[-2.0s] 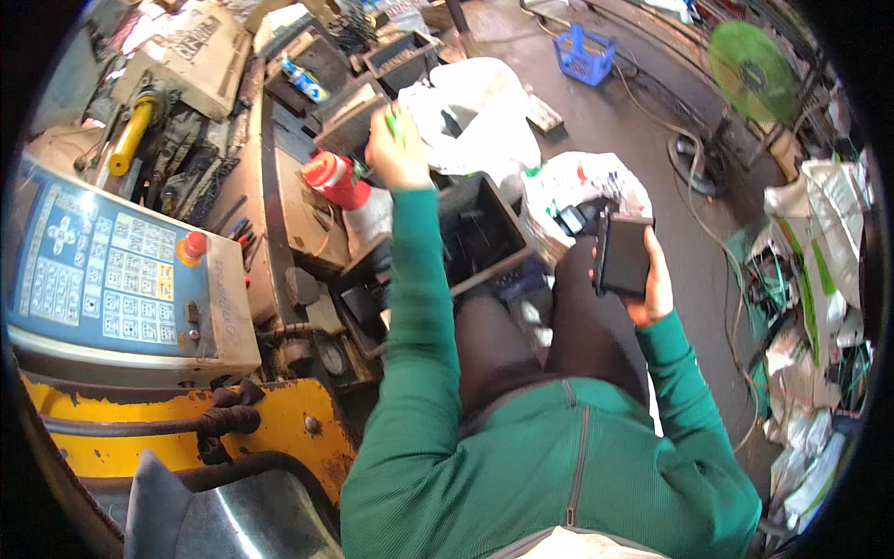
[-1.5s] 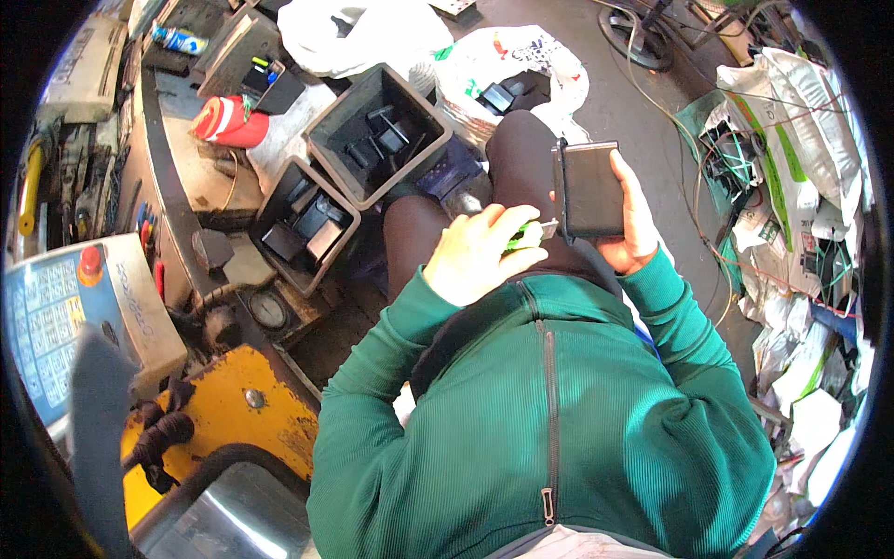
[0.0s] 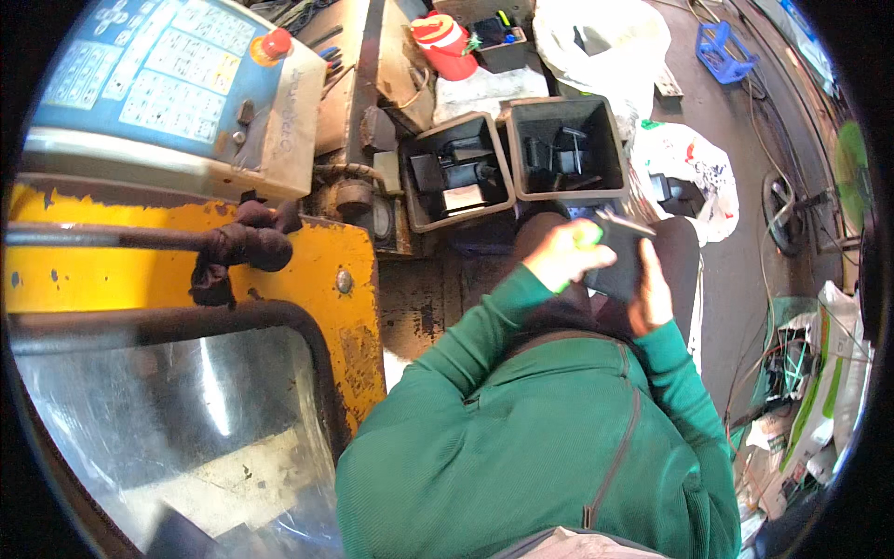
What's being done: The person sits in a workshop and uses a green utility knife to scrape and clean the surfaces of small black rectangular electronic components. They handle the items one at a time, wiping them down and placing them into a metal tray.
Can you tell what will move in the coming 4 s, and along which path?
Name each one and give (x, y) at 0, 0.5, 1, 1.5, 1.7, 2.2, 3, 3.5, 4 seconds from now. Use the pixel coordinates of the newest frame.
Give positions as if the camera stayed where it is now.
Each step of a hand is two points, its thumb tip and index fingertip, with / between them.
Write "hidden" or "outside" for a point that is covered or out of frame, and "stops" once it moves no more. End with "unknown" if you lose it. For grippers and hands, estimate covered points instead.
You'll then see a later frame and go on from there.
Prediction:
green utility knife: (588, 235) (557, 170) (558, 150) (578, 182) (526, 149) (553, 170) (653, 243) (602, 196) (576, 184)
black rectangular plastic case: hidden hidden (564, 171) (587, 147) (605, 157) (624, 162) (664, 206) (661, 217) (658, 233)
left hand: (608, 253)/(596, 236) (568, 169)/(558, 168) (563, 159)/(557, 154) (595, 182)/(589, 170) (553, 140)/(537, 128) (570, 167)/(560, 148) (666, 256)/(648, 230) (619, 199)/(603, 190) (599, 192)/(584, 187)
right hand: (649, 247)/(625, 239) (675, 272)/(665, 263) (671, 267)/(661, 258) (599, 161)/(601, 150) (607, 145)/(596, 145) (637, 162)/(626, 154) (663, 242)/(674, 201) (655, 247)/(669, 210) (656, 259)/(667, 220)

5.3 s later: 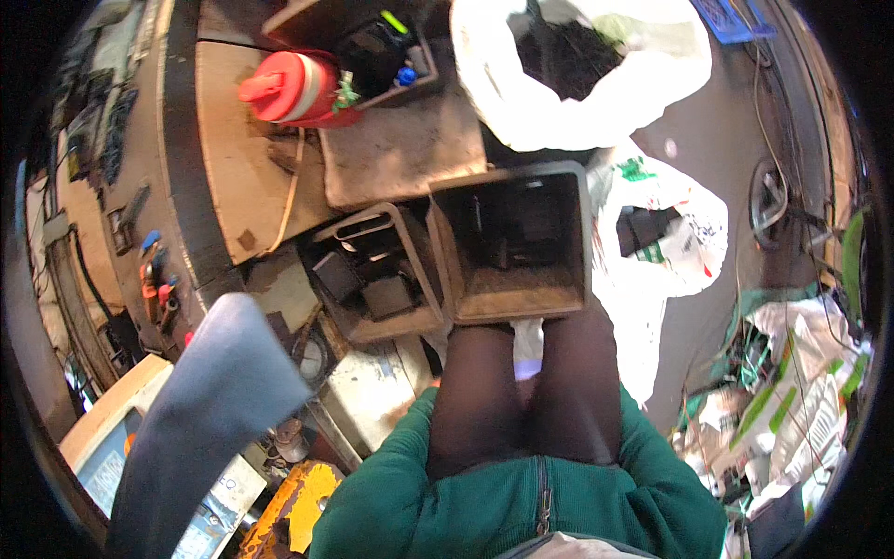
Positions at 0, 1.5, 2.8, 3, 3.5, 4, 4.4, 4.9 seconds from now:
green utility knife: hidden (393, 438) outside outside (224, 537) (215, 529) (230, 554) outside
black rectangular plastic case: hidden hidden hidden hidden (201, 549) (201, 549) outside outside
yellow sliding machine door with window: (293, 514) outside outside outside outside outside outside outside
left hand: (423, 358)/(420, 359) (413, 449)/(400, 429) outside outside (193, 528)/(196, 526) (188, 524)/(190, 522) outside outside
right hand: (619, 374)/(621, 369) outside (481, 354)/(469, 344) (474, 375)/(459, 372) (558, 319)/(549, 314) (495, 397)/(479, 401) (519, 475)/(503, 477) outside

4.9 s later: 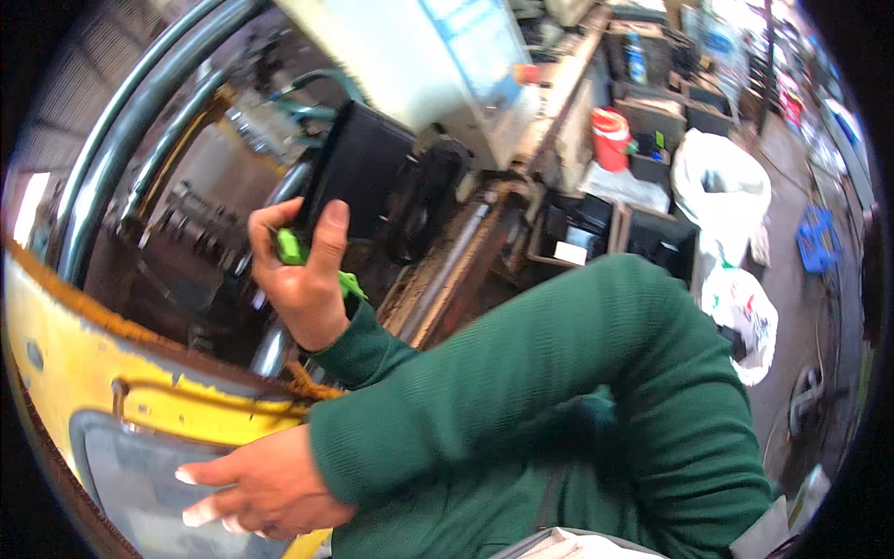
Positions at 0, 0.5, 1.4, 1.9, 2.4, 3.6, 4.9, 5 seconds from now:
green utility knife: (304, 257) (514, 240) (538, 240) (604, 349) (670, 306) (693, 282) (618, 355) (641, 347)
black rectangular plastic case: (358, 170) (576, 229) (567, 217) (662, 298) (697, 326) (720, 354) (707, 364) (702, 364)
yellow sliding machine door with window: (161, 461) (217, 363) (290, 243) stops
left hand: (343, 197)/(312, 205) (548, 243)/(529, 230) (563, 225)/(556, 216) (628, 294)/(633, 296) (679, 318)/(676, 301) (712, 279)/(710, 274) (654, 336)/(654, 326) (654, 352)/(654, 344)
right hand: (301, 506)/(273, 496) (303, 420)/(288, 413) (574, 153)/(554, 126) (700, 316)/(674, 294) (724, 329)/(699, 330) (743, 344)/(735, 338) (712, 365)/(715, 359) (706, 366)/(713, 360)

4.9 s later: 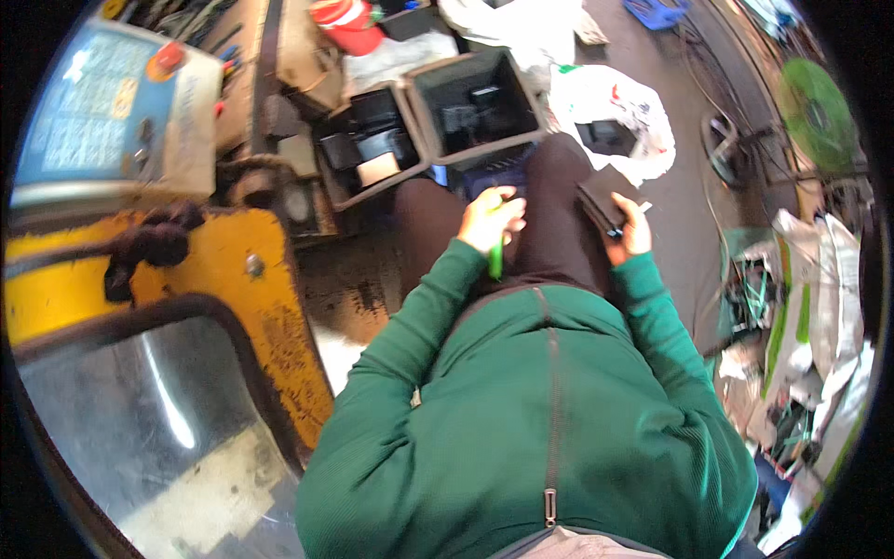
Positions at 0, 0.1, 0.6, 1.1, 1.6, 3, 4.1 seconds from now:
green utility knife: (496, 249) (516, 223) (567, 227) (516, 182) (533, 195) (454, 134) (557, 214)
left hand: (524, 203)/(516, 188) (535, 220)/(530, 208) (580, 233)/(569, 222) (544, 179)/(533, 178) (547, 192)/(535, 191) (473, 133)/(465, 133) (585, 232)/(578, 186)
right hand: (616, 195)/(613, 183) (608, 198)/(610, 184) (601, 196)/(611, 180) (601, 206)/(605, 196) (601, 204)/(604, 193) (564, 173)/(554, 165) (654, 167)/(628, 147)

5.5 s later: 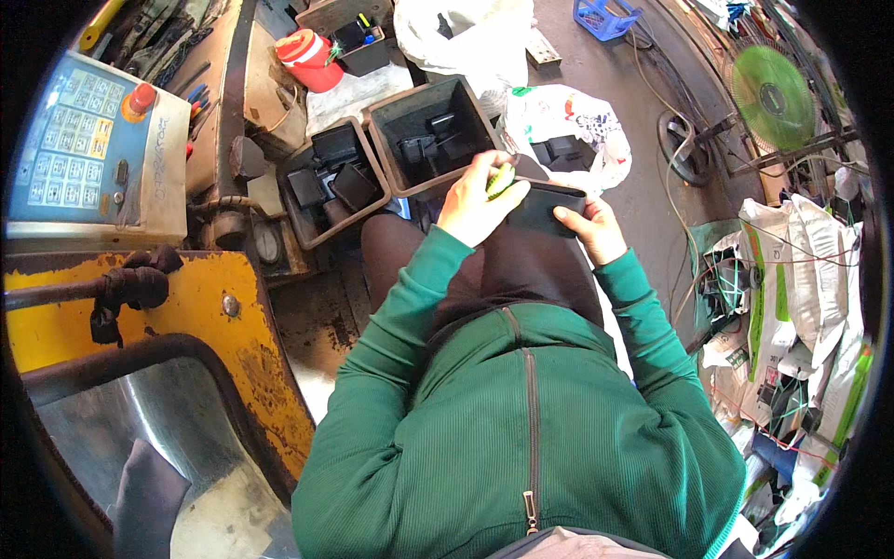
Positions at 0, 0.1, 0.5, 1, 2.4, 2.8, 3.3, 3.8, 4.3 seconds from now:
green utility knife: (500, 179) (507, 186) (540, 224) (512, 200) (425, 130) (400, 155) (498, 223) (488, 222) (513, 251)
black rectangular plastic case: hidden hidden hidden hidden hidden (450, 131) (549, 188) (549, 245) (535, 222)
left hand: (518, 190)/(500, 163) (529, 195)/(508, 174) (554, 226)/(537, 218) (524, 196)/(509, 195) (439, 126)/(428, 125) (422, 132)/(418, 135) (507, 214)/(514, 176) (509, 246)/(531, 211) (528, 259)/(519, 243)
right hand: (557, 215)/(555, 184) (554, 214)/(561, 183) (547, 224)/(559, 191) (547, 224)/(558, 194) (519, 200)/(519, 177) (524, 158)/(524, 135) (577, 181)/(559, 164) (579, 213)/(533, 218) (545, 205)/(543, 194)

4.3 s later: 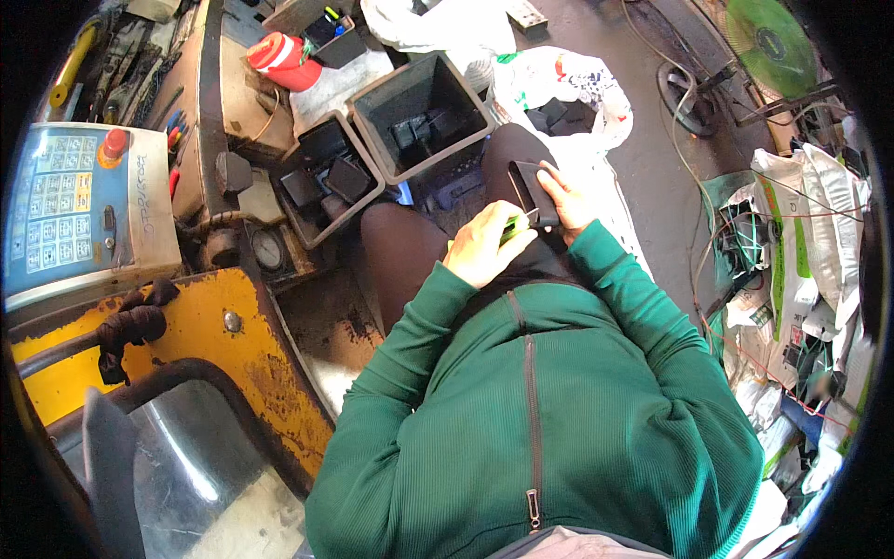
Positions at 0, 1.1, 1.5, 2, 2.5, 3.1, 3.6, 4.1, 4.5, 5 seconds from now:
green utility knife: (511, 228) (491, 208) (430, 161) (399, 162) (394, 119) (425, 188) (461, 208) (484, 161) (497, 174) (540, 201)
black rectangular plastic case: (535, 193) (533, 203) (546, 196) (529, 77) hidden hidden hidden hidden hidden hidden
black rectangular plastic case: hidden hidden hidden hidden (424, 122) (493, 164) (532, 156) (541, 205) (548, 165) (543, 173)
left hand: (528, 234)/(516, 219) (516, 210)/(499, 199) (451, 156)/(434, 157) (428, 147)/(423, 149) (406, 124)/(402, 129) (445, 158)/(442, 169) (471, 159)/(480, 167) (512, 176)/(506, 174) (512, 171)/(494, 157) (552, 201)/(535, 192)
right hand: (542, 174)/(539, 162) (534, 183)/(533, 172) (556, 174)/(546, 167) (522, 178)/(526, 146) (524, 164)/(526, 139) (556, 135)/(520, 110) (560, 165)/(558, 152) (546, 201)/(537, 166) (553, 186)/(557, 154) (549, 193)/(554, 162)

